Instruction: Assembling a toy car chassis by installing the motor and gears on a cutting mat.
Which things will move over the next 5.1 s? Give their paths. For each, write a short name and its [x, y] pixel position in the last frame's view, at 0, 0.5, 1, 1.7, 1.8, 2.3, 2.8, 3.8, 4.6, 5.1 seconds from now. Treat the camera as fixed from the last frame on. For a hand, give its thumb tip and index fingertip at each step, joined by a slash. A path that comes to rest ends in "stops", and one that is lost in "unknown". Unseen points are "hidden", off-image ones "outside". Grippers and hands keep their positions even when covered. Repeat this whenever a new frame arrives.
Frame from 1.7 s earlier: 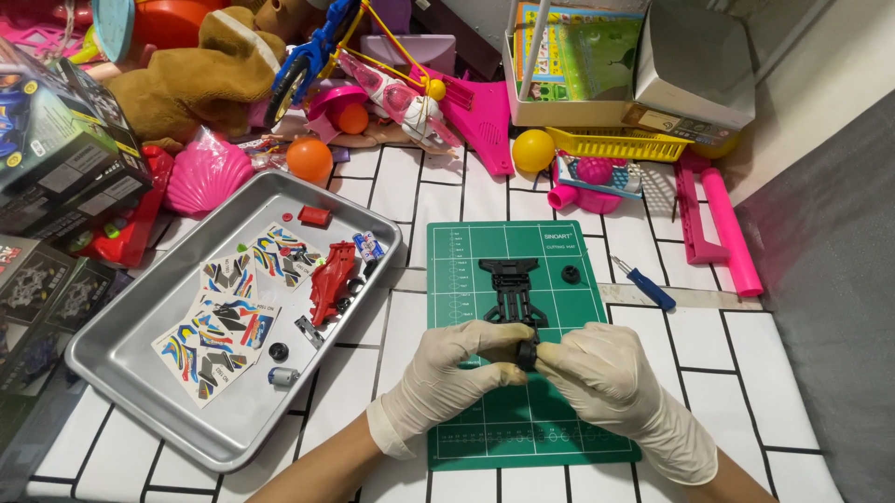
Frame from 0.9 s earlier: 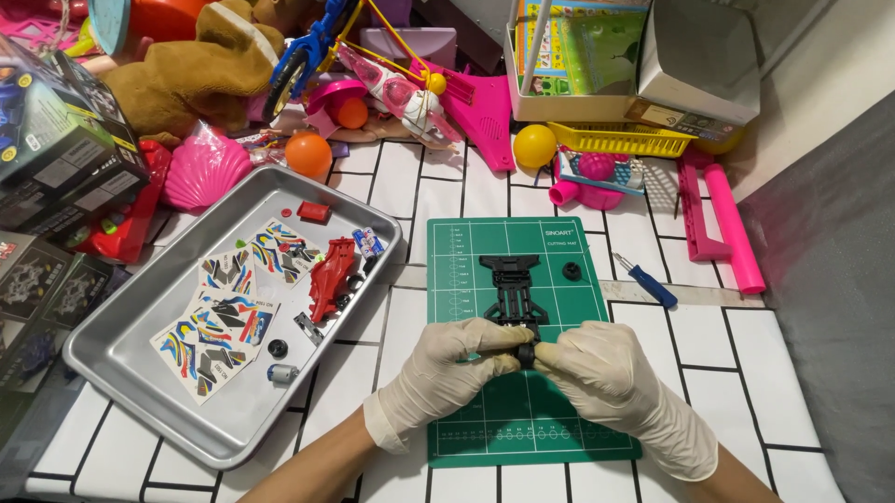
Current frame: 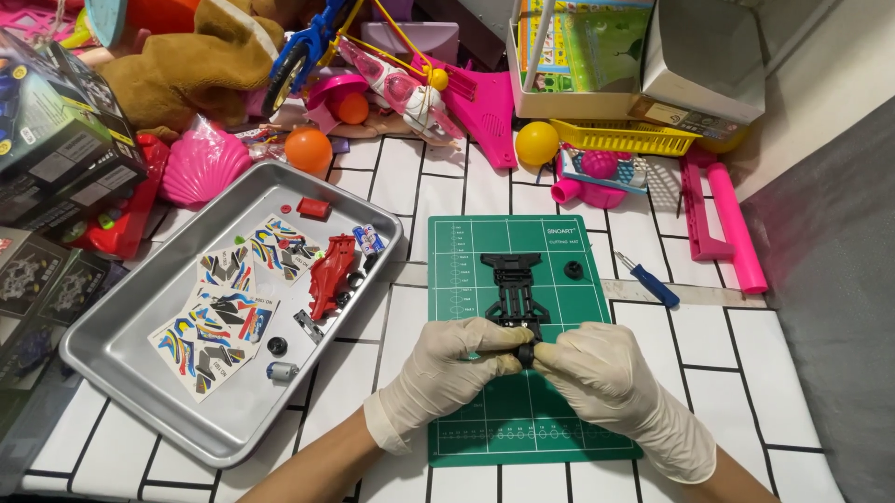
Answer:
black toy wheel: [526, 354] [525, 355] [525, 356] [527, 349] [527, 348] [526, 343] [528, 337] [525, 334] [518, 330] [579, 287]
thin metal axle: hidden hidden hidden hidden hidden hidden [539, 344] [538, 340] [541, 335] [593, 286]
left hand: [522, 369]/[527, 336] [522, 371]/[527, 337] [522, 373]/[526, 339] [526, 364]/[532, 334] [526, 363]/[533, 333] [520, 355]/[528, 325] [518, 352]/[525, 318] [522, 353]/[528, 317] [515, 344]/[522, 310] [507, 336]/[522, 311]
right hand: [533, 357]/[537, 354] [531, 358]/[535, 356] [530, 358]/[536, 360] [533, 353]/[538, 349] [536, 352]/[541, 348] [534, 360]/[541, 339] [544, 347]/[543, 336] [542, 346]/[542, 334] [551, 348]/[551, 332] [598, 292]/[600, 276]

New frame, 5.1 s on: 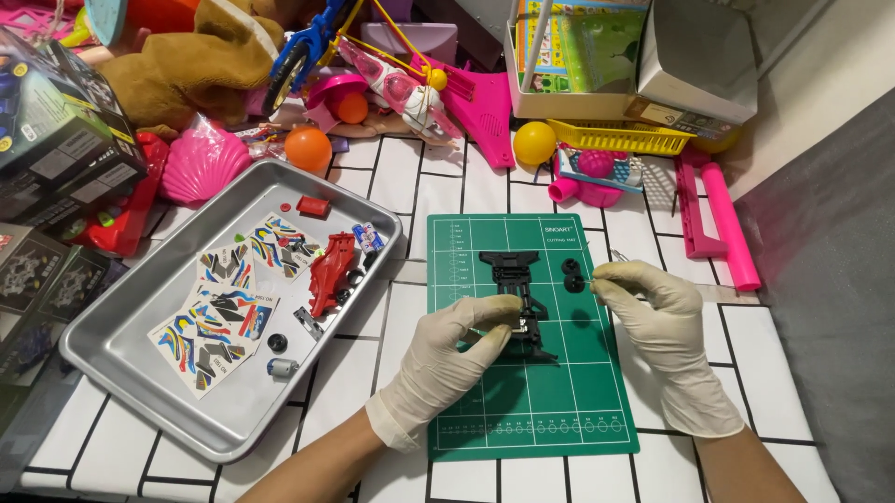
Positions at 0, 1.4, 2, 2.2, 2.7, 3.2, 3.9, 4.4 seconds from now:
thin metal axle: [589, 282] [592, 261] stops
red toy car body shell: [331, 271] [331, 271] [331, 271] [331, 271] [331, 258] [241, 257] [216, 273] [216, 273]
left hand: [505, 331]/[519, 306] [508, 329]/[518, 317] [441, 289]/[447, 280] [353, 285]/[362, 273] [338, 282]/[328, 233] [239, 278]/[226, 235] [244, 332]/[247, 317] [483, 351]/[490, 337]
right hand: [593, 288]/[596, 272] [612, 262]/[619, 235] [547, 313]/[539, 316] [547, 317]/[537, 323] [542, 317]/[533, 317] [537, 320]/[530, 322] [547, 315]/[540, 311] [518, 357]/[531, 329]

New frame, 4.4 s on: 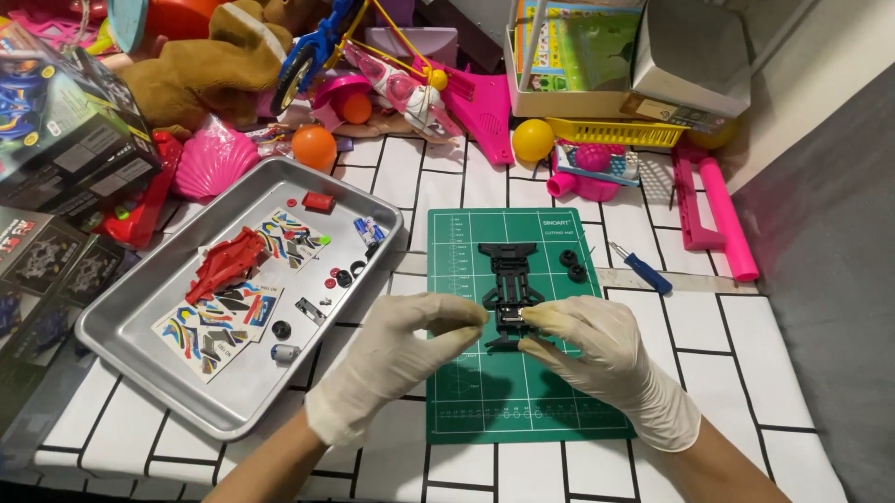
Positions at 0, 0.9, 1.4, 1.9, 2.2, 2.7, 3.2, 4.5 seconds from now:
small silver motor: [285, 354] [285, 354] [287, 352] [289, 351] [294, 350] [344, 311] [514, 284] [505, 308]
left hand: [480, 335]/[487, 321] [515, 342]/[519, 302] [328, 306]/[327, 287] [273, 368]/[292, 354] [291, 368]/[299, 346] [353, 315]/[358, 308] [522, 296]/[523, 272] [523, 323]/[516, 286]
right hand: [515, 342]/[527, 314] [520, 335]/[517, 326] [540, 314]/[525, 315] [526, 322]/[520, 317] [527, 319]/[523, 314] [527, 321]/[528, 315] [535, 308]/[538, 291] [528, 324]/[535, 304]

